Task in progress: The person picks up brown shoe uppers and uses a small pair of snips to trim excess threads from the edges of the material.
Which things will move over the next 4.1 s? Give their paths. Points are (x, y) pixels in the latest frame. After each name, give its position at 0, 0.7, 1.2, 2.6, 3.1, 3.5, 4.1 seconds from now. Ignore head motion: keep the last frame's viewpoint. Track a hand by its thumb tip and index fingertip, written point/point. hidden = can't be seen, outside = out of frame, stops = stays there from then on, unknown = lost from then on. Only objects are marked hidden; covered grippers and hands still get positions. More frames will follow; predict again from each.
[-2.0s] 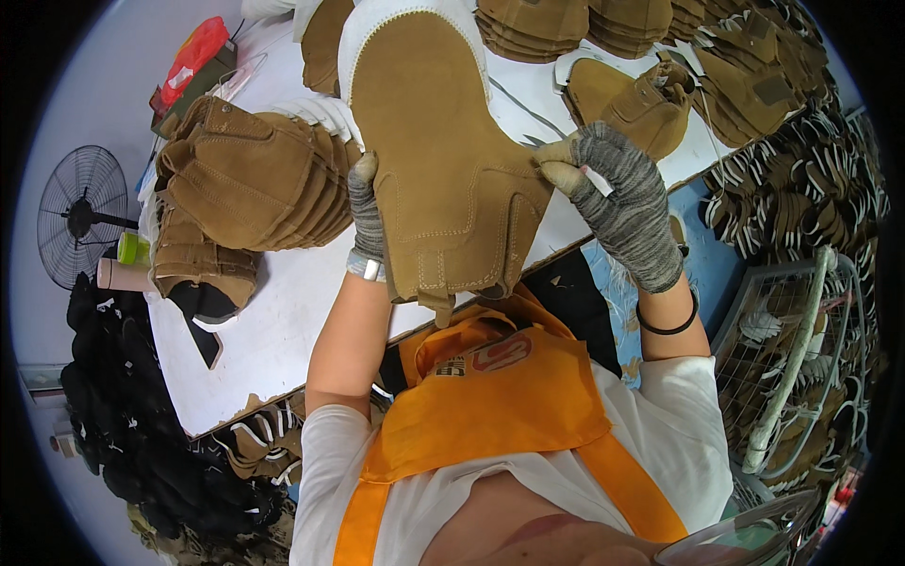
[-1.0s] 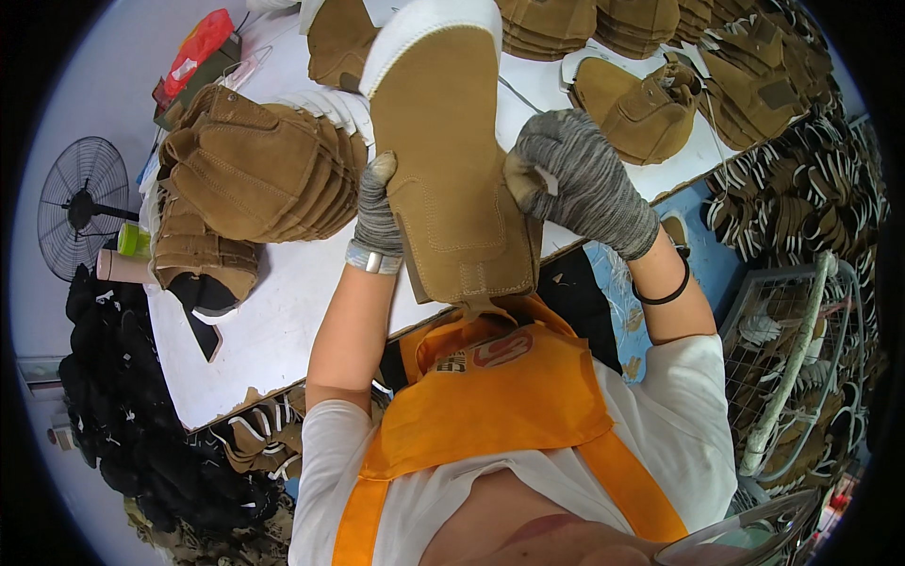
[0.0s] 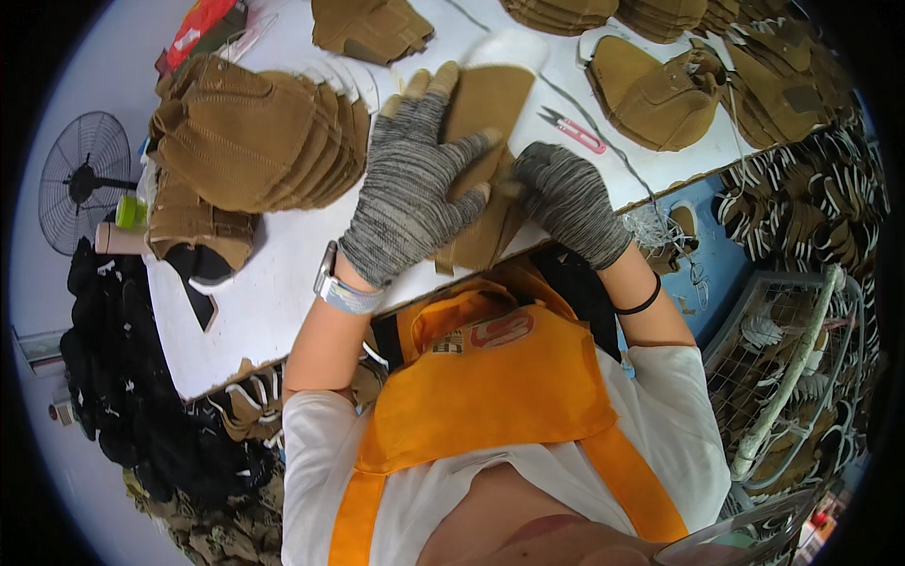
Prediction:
brown shoe upper with white toe edge: (484, 141) (472, 159) (475, 155) (481, 164) (488, 125) (445, 97) (137, 68)
left hand: (475, 179)/(486, 117) (487, 203)/(473, 135) unknown
right hand: (511, 187)/(514, 177) (509, 176)/(515, 169) (512, 179)/(524, 161) (523, 171)/(540, 132) (578, 106)/(555, 84) (512, 98)/(491, 84) (280, 9)/outside

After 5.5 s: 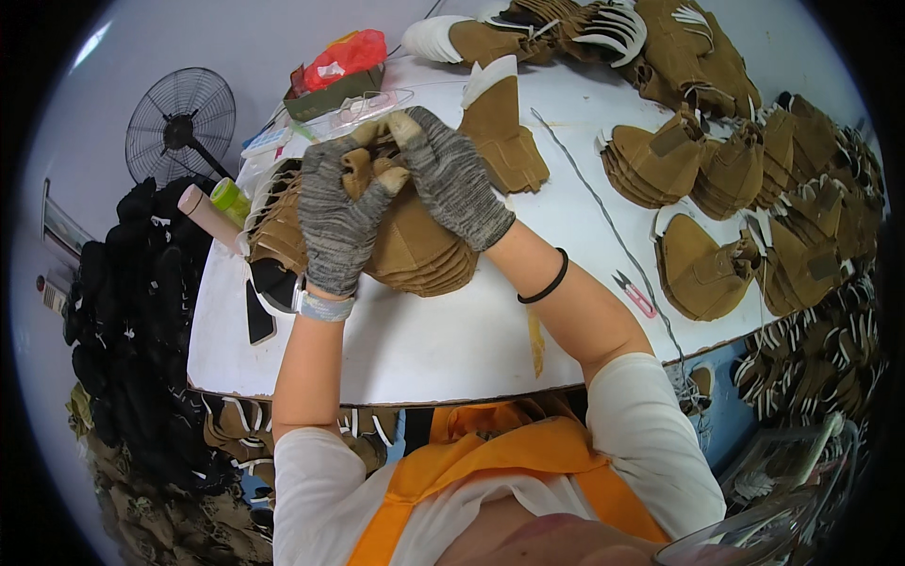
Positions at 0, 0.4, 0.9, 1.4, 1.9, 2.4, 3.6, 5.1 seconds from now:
brown shoe upper with white toe edge: (403, 212) (410, 198) (412, 197) (407, 201) (421, 201) stops
brown shoe upper with white toe edge: (498, 130) (493, 131) (497, 129) (518, 128) (578, 130) (565, 231) (552, 244) (552, 245)
flat brown shoe upper: hidden hidden hidden (539, 172) (587, 210) stops
left hand: (401, 174)/(368, 136) (386, 163)/(356, 132) (383, 159)/(356, 130) (388, 164)/(361, 132) (447, 221)/(409, 160) (535, 233)/(554, 219) (501, 233)/(535, 219) (494, 234)/(549, 228)
right hand: (401, 121)/(384, 131) (531, 174)/(526, 180) (494, 182)/(502, 199) (561, 86)/(553, 100) (673, 119)/(664, 139) (726, 298)/(709, 281) (636, 282)/(646, 270) (638, 299)/(617, 295)

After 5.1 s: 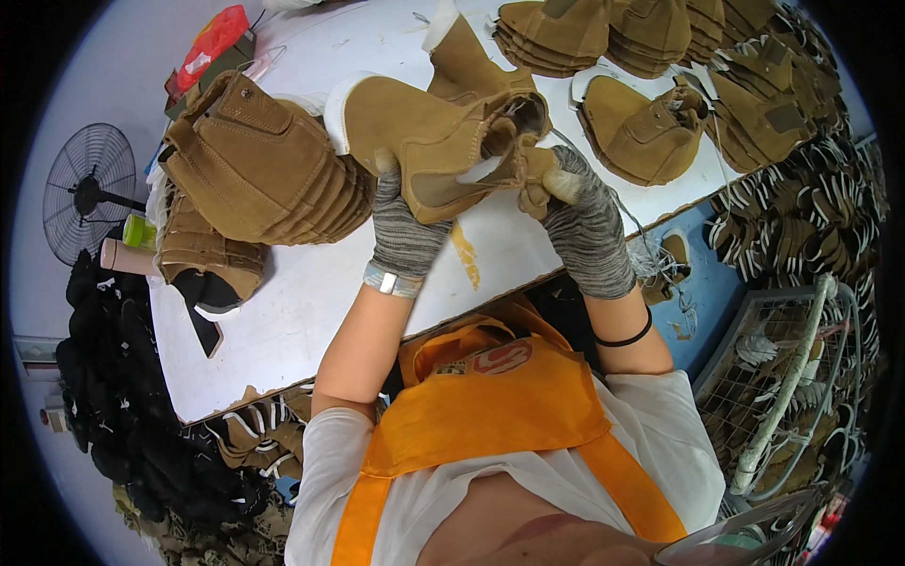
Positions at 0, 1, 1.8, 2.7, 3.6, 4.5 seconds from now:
brown shoe upper with white toe edge: (438, 141) (440, 183) (413, 195) (403, 196) stops
small pink thread snips: hidden hidden (604, 138) (486, 212) (510, 219) (486, 233)
left hand: (374, 153)/(435, 125) (441, 217)/(481, 219) (471, 260)/(469, 239) (471, 263)/(472, 242) (473, 273)/(477, 246) (463, 276)/(462, 247)
right hand: (557, 173)/(531, 175) (534, 201)/(531, 179) (569, 175)/(559, 157) (470, 242)/(467, 203) (480, 245)/(476, 208) (478, 251)/(451, 207)

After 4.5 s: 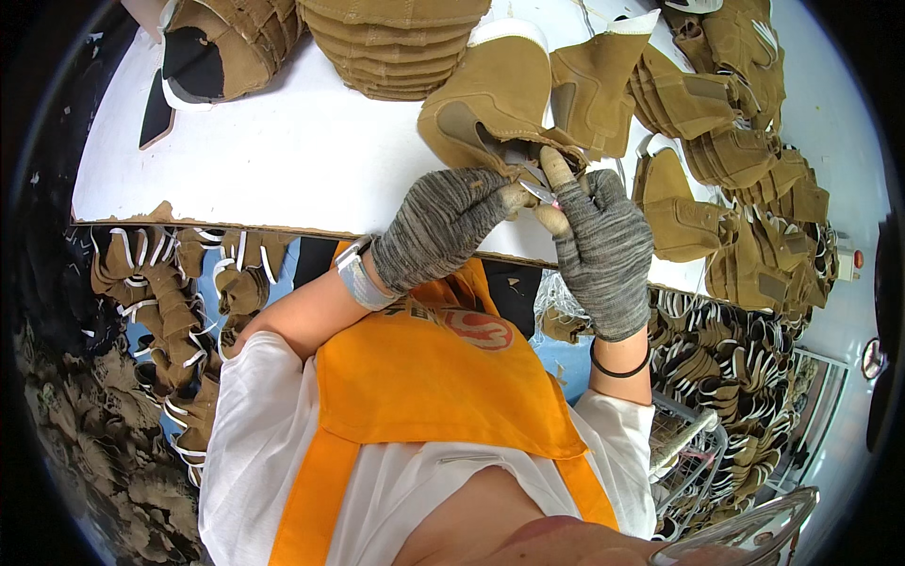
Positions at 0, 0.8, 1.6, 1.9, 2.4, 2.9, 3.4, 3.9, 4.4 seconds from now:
brown shoe upper with white toe edge: (495, 110) (498, 105) (507, 98) (507, 98) (512, 110) (512, 110) (510, 105) (638, 147) (640, 156)
small pink thread snips: (544, 197) (536, 179) (540, 185) (539, 181) (614, 189) (598, 194) (612, 226) stops
left hand: (497, 219)/(520, 193) (505, 215)/(531, 192) (507, 175)/(506, 147) (507, 164)/(507, 147) (444, 126)/(442, 108) (447, 157)/(441, 143) (494, 192)/(504, 181) (495, 198)/(499, 187) (577, 129)/(588, 143)
right hand: (541, 208)/(549, 155) (543, 204)/(546, 160) (549, 205)/(551, 167) (552, 200)/(551, 164) (610, 204)/(624, 174) (601, 207)/(611, 192) (540, 190)/(557, 169) (672, 213)/(666, 202) (676, 214)/(667, 193)

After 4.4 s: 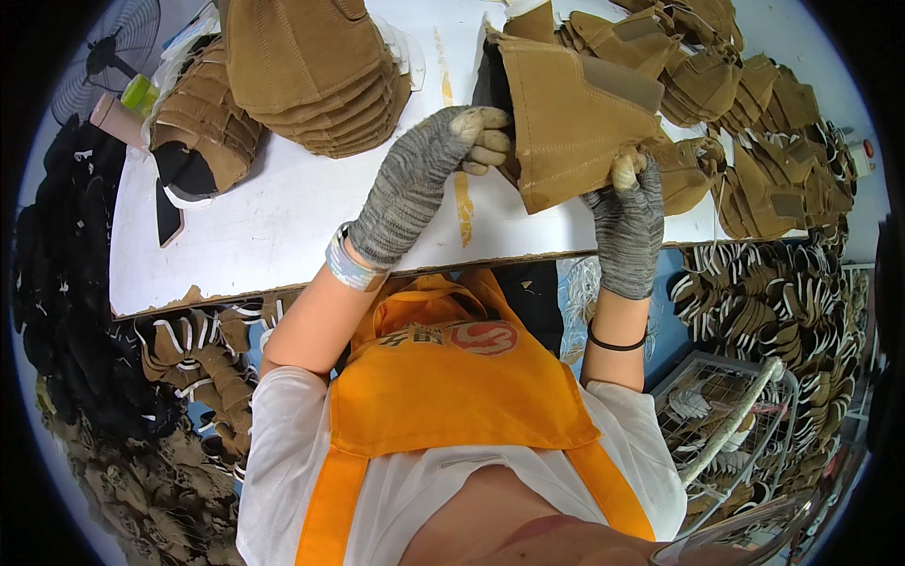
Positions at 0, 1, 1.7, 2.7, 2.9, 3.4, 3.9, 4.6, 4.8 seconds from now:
brown shoe upper with white toe edge: (568, 120) (502, 112) (487, 174) (526, 143) (524, 143) (518, 146) (518, 139) (514, 137) (511, 140)
left hand: (480, 123)/(510, 130) (412, 130)/(431, 108) (442, 167)/(440, 132) (449, 157)/(454, 149) (451, 161)/(451, 157) (451, 163)/(444, 169) (453, 155)/(448, 150) (450, 146)/(444, 138) (442, 146)/(438, 137)
right hand: (630, 161)/(621, 144) (558, 160)/(531, 140) (492, 240)/(468, 234) (569, 200)/(549, 188) (563, 205)/(548, 186) (554, 206)/(539, 193) (553, 199)/(534, 187) (544, 202)/(531, 184) (533, 208)/(525, 186)

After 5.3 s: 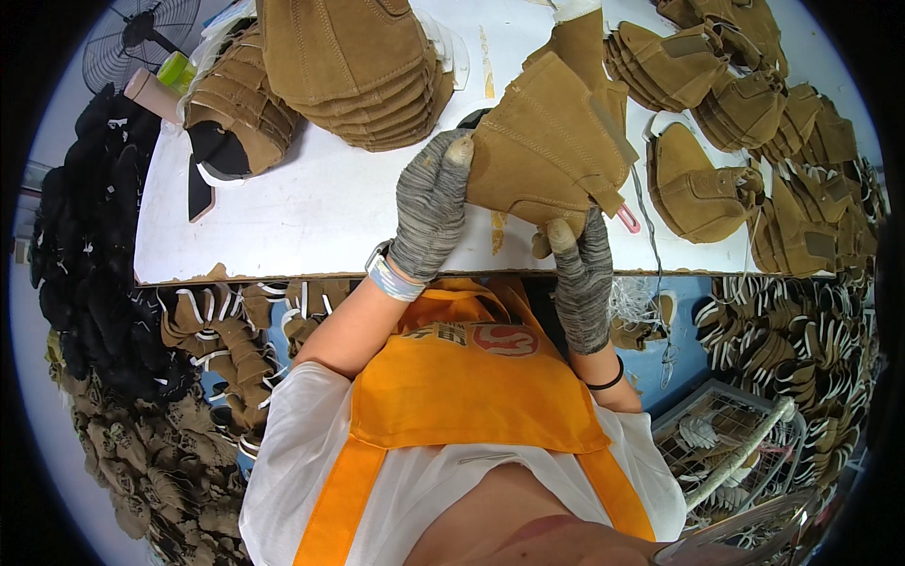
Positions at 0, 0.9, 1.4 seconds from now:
brown shoe upper with white toe edge: (549, 153) (533, 180) (451, 178)
left hand: (466, 145)/(478, 139) (487, 190)/(483, 172) (307, 192)/(308, 176)
right hand: (553, 226)/(561, 195) (549, 273)/(552, 266) (447, 198)/(455, 185)

